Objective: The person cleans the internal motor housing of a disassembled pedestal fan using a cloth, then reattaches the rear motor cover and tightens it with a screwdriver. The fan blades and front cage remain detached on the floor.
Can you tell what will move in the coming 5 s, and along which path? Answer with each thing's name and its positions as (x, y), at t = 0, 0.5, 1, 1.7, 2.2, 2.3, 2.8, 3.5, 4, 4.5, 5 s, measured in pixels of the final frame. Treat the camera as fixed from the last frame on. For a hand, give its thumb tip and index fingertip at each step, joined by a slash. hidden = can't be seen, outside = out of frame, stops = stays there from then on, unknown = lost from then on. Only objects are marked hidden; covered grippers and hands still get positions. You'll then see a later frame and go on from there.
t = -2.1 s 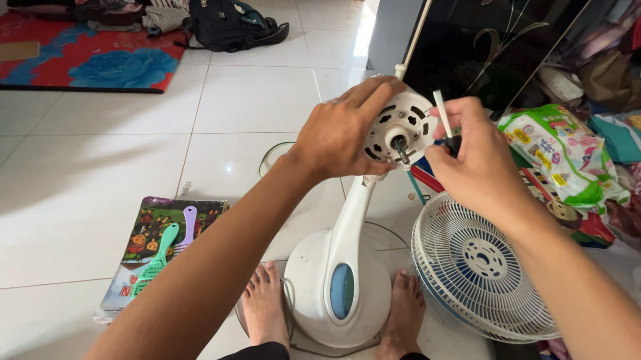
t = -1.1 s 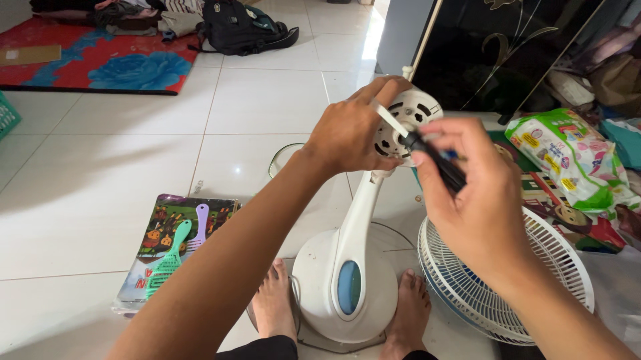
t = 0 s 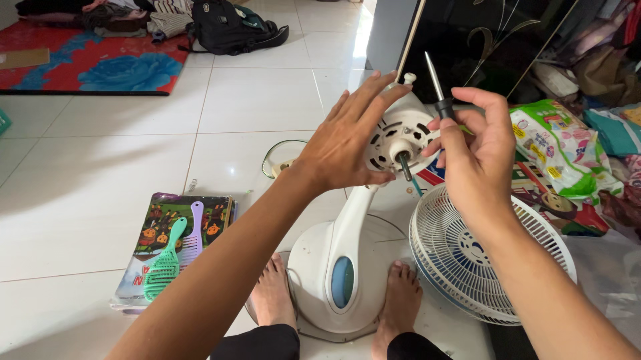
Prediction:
black-handled screwdriver: (445, 108) (445, 109) (407, 135) (386, 168) (480, 156) (474, 160) (480, 171) (450, 193) (435, 194) (425, 198) (399, 201)
white pedestal fan with motor housing: (401, 136) (388, 145) (382, 152) stops
left hand: (388, 186)/(406, 89) (383, 193)/(391, 96) (359, 111)/(365, 98) (326, 123)/(345, 104) (384, 185)/(395, 165) (391, 189)/(403, 168) (398, 197)/(411, 178) (408, 218)/(404, 191) (400, 211)/(392, 209) (363, 197)/(368, 186) (381, 198)/(390, 179)
right hand: (447, 123)/(457, 95) (446, 123)/(454, 98) (404, 148)/(410, 123) (397, 185)/(399, 167) (502, 150)/(488, 151) (500, 150)/(480, 151) (510, 163)/(488, 164) (458, 198)/(446, 182) (446, 197)/(428, 189) (437, 202)/(430, 196) (397, 217)/(397, 210)

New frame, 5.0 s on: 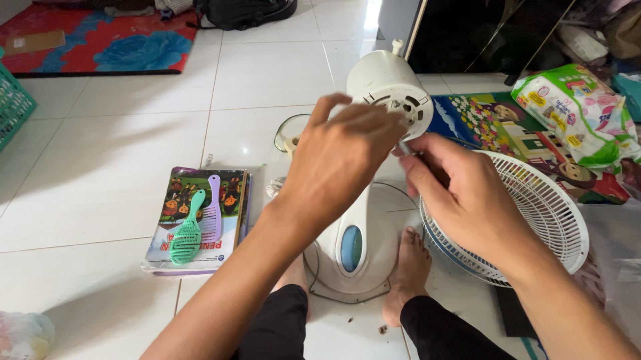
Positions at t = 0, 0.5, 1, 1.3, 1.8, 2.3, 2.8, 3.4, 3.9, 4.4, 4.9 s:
black-handled screwdriver: (407, 150) (420, 100) (434, 88) (439, 80) (420, 75) (414, 75) (411, 73) (414, 69) stops
white pedestal fan with motor housing: (389, 96) (393, 114) (386, 98) (389, 90) (375, 80) (373, 79) (372, 81) (375, 78) (377, 78) stops
small metal screw: hidden hidden hidden (393, 39) (360, 41) (353, 50) (366, 64) (364, 62) (366, 64) (373, 62) (385, 61)
left hand: (390, 144)/(399, 126) (394, 115)/(403, 105) (388, 80)/(381, 67) (391, 43)/(382, 36) (358, 43)/(352, 42) (351, 54)/(347, 50) (362, 74)/(362, 61) (360, 68)/(361, 59) (362, 72)/(362, 60) (367, 69)/(367, 57) (383, 70)/(384, 54)
right hand: (405, 164)/(405, 160) (418, 114)/(417, 122) (405, 90)/(427, 77) (400, 79)/(416, 75) (387, 67)/(395, 49) (386, 66)/(392, 52) (384, 67)/(390, 49) (386, 63)/(394, 49) (387, 64)/(397, 47) (388, 63)/(398, 46) (392, 63)/(401, 45)

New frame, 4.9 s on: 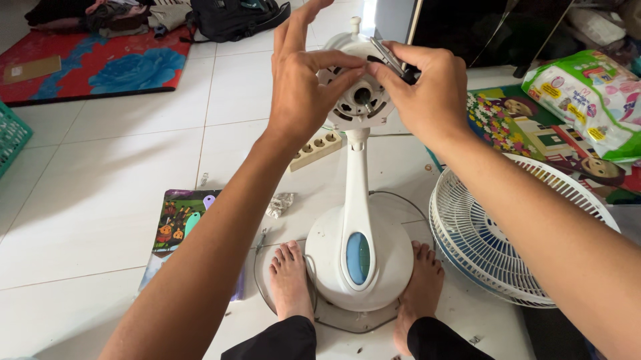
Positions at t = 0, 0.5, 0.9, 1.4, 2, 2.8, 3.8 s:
left hand: (363, 77)/(363, 57) (359, 82)/(353, 70) (356, 79)/(352, 69) (354, 73)/(345, 70) (356, 74)/(342, 73) (356, 82)/(357, 70) (350, 78)/(346, 68)

